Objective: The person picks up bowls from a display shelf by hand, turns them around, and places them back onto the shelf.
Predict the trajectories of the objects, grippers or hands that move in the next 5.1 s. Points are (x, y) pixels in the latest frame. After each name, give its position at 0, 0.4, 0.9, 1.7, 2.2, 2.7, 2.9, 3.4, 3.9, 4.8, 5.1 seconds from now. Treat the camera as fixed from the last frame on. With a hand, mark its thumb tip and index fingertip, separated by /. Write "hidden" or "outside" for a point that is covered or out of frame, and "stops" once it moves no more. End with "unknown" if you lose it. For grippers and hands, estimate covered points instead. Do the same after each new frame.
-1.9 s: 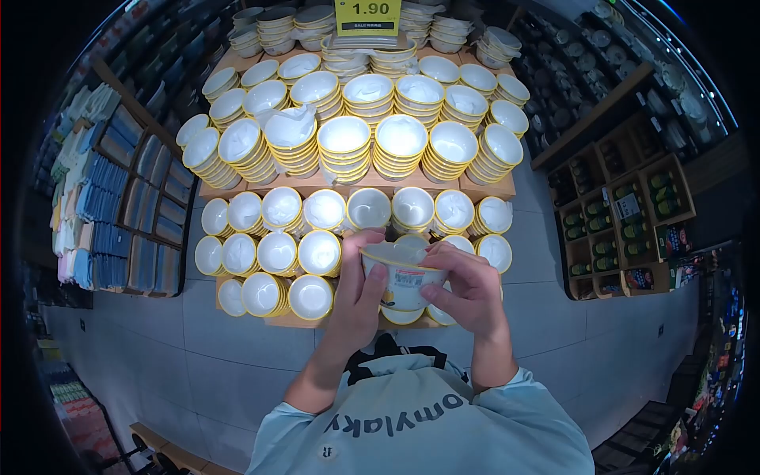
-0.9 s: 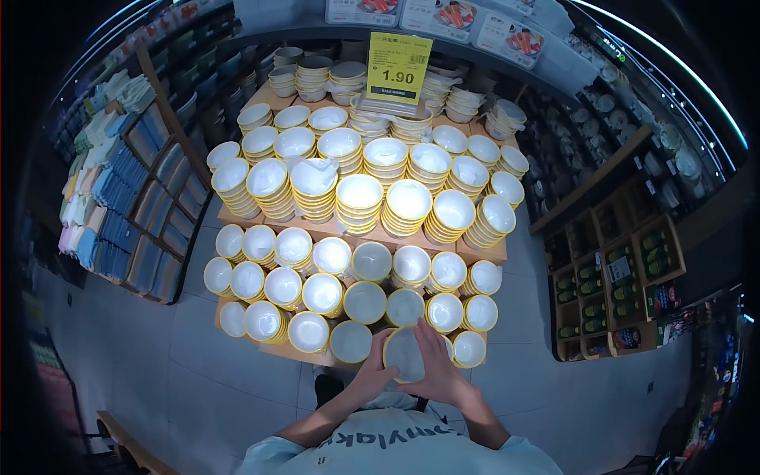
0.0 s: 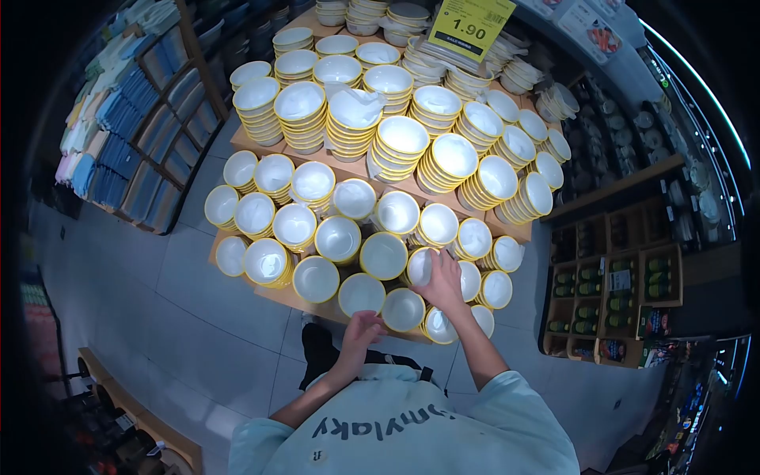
white bowl with yellow rim: (299, 102) (299, 102) (299, 102) (299, 102) (299, 102) (299, 102) (299, 102) (299, 102) (299, 102) (301, 99) (298, 84)
left hand: (376, 326)/(376, 314) (372, 326)/(373, 315) (375, 328)/(375, 316) (229, 282)/(233, 277) (206, 250)/(209, 249) (226, 268)/(230, 269) (227, 268)/(231, 269) (224, 261)/(228, 263) (228, 261)/(232, 263) (214, 255)/(219, 256) (208, 252)/(212, 254)
right hand: (414, 289)/(434, 250) (412, 287)/(431, 251) (411, 288)/(430, 252) (329, 200)/(340, 197) (335, 210)/(341, 211) (337, 212)/(342, 214) (335, 212)/(340, 213) (335, 214)/(338, 213) (333, 214)/(336, 215) (278, 121)/(282, 119) (273, 106)/(275, 104)

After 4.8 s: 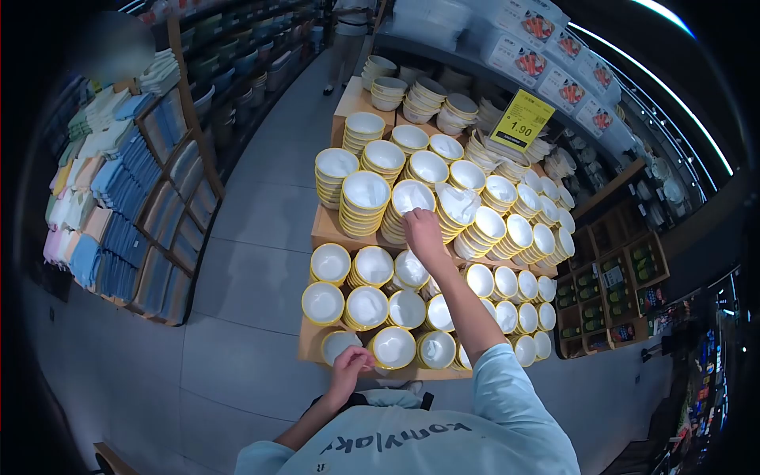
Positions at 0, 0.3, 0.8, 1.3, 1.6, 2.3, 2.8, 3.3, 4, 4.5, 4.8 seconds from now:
white bowl with yellow rim: (412, 198) (420, 187) (404, 296) (460, 320) (458, 323) (460, 329) (457, 322) (450, 352) outside (348, 457) (287, 326)
left hand: (363, 356)/(369, 355) (359, 355)/(365, 355) (413, 316)/(377, 257) (475, 352)/(435, 290) (473, 352)/(431, 293) (468, 352)/(433, 298) (456, 339)/(430, 290) (440, 353)/(432, 315) outside/(440, 472) (326, 446)/(353, 409) (259, 315)/(292, 295)
right hand: (403, 222)/(407, 219) (411, 210)/(412, 208) (431, 303)/(425, 302) (473, 324)/(483, 317) (470, 324)/(484, 323) (485, 327)/(485, 326) (479, 323)/(481, 326) (453, 366)/(468, 363) outside outside (243, 337)/(252, 346)

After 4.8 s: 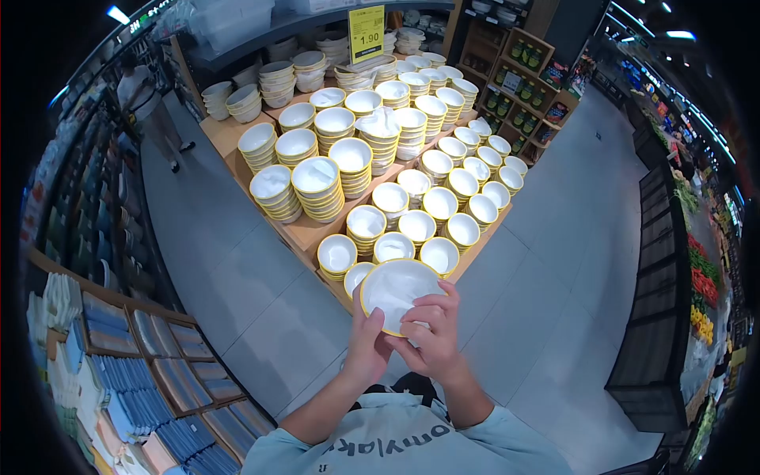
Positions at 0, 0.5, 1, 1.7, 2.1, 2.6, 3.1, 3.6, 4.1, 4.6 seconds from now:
white bowl with yellow rim: (401, 297) (417, 256) (406, 246) (332, 251) stops
left hand: (381, 311)/(374, 279) (404, 274)/(398, 233) (395, 255)/(379, 240) (312, 271)/(314, 266) (315, 264)/(316, 257) (317, 265)/(318, 258) (322, 267)/(321, 262) (327, 266)/(324, 265) (417, 276)/(416, 267) (507, 262)/(509, 254)
right hand: (387, 341)/(404, 334) (406, 293)/(430, 224) (410, 273)/(398, 222) (332, 270)/(329, 234) (330, 270)/(331, 237) (332, 270)/(332, 237) (333, 266)/(335, 235) (424, 235)/(426, 240) (479, 256)/(481, 270) (541, 237)/(540, 241)

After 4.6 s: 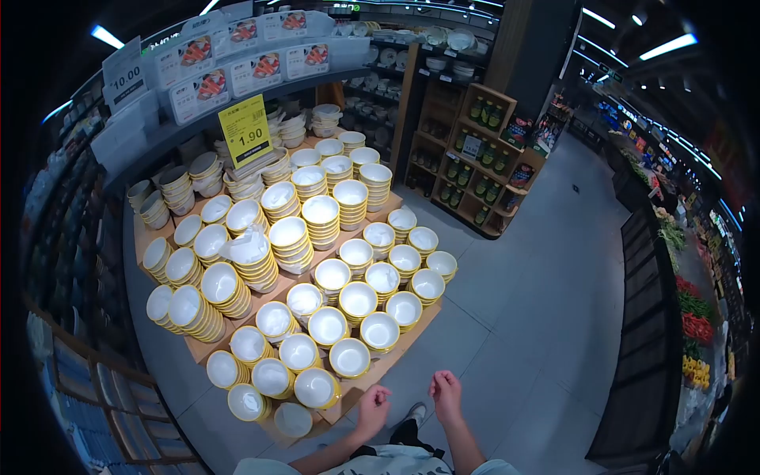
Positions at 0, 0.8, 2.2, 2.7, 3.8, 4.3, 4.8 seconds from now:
white bowl with yellow rim: (375, 175) (375, 175) (372, 172) (425, 171) (443, 165) stops
left hand: (388, 403)/(389, 395) (508, 322)/(509, 320) (431, 238)/(430, 237) (440, 169)/(414, 173) (452, 155)/(428, 165) (458, 151)/(430, 160) (454, 157)/(436, 167)
right hand: (438, 373)/(436, 378) (526, 320)/(525, 323) (381, 183)/(384, 181) (427, 150)/(428, 159) (442, 148)/(442, 149) (451, 153)/(450, 152) (452, 156)/(449, 154)

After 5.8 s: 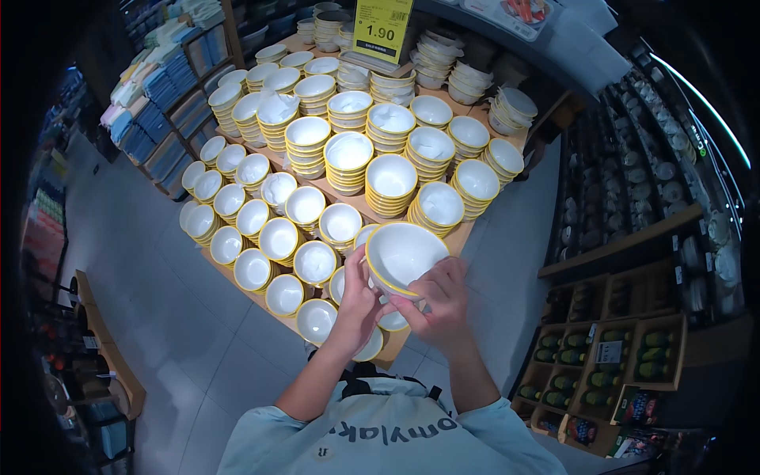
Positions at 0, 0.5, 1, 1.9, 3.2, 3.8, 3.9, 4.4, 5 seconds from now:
white bowl with yellow rim: (405, 261) (389, 273) (382, 267) (443, 194) stops
white bowl with yellow rim: (391, 176) (391, 176) (391, 176) (391, 176) (391, 176) (393, 170) (393, 161) (238, 199) (238, 210)
left hand: (366, 286)/(373, 247) (380, 294)/(366, 251) (377, 290)/(359, 247) (323, 277)/(325, 255) (295, 273)/(301, 257) (240, 227)/(252, 221) (239, 226)/(249, 219) (206, 187)/(241, 163) (213, 190)/(246, 181)
right hand: (394, 301)/(410, 288) (385, 316)/(410, 244) (381, 310)/(385, 244) (422, 208)/(450, 195) (384, 210)/(399, 191) (371, 187)/(375, 185) (366, 179)/(371, 177) (235, 193)/(244, 197) (224, 216)/(233, 207)

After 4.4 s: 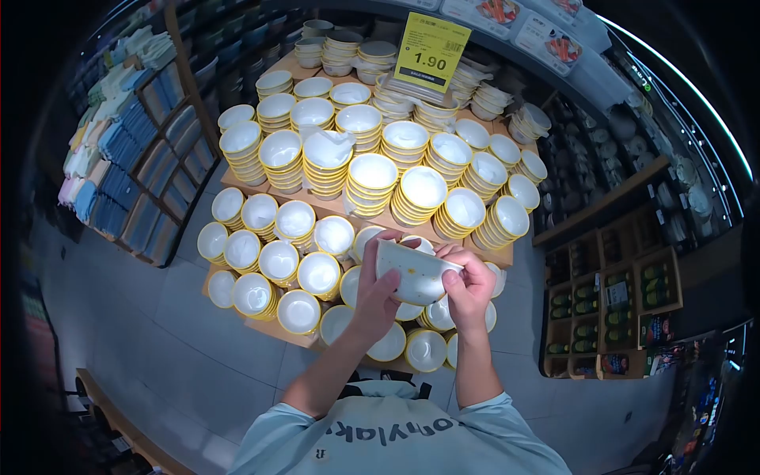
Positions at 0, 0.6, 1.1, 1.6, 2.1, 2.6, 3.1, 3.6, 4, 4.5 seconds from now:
white bowl with yellow rim: (417, 272) (407, 281) (402, 288) (398, 298) (400, 298) (400, 294) (402, 291) (452, 242) (468, 197) (465, 195)
left hand: (394, 271)/(397, 229) (379, 269)/(391, 247) (376, 276)/(387, 252) (356, 271)/(393, 265) (399, 299)/(378, 252) (394, 293)/(374, 254) (379, 295)/(379, 270) (379, 291)/(381, 273) (365, 303)/(378, 296) (352, 302)/(360, 296)
right hand: (440, 269)/(441, 270) (408, 294)/(421, 282) (417, 299)/(420, 294) (426, 303)/(417, 293) (416, 301)/(417, 300) (413, 299)/(417, 299) (390, 323)/(408, 284) (440, 273)/(463, 216) (460, 216)/(477, 177) (455, 211)/(475, 190)

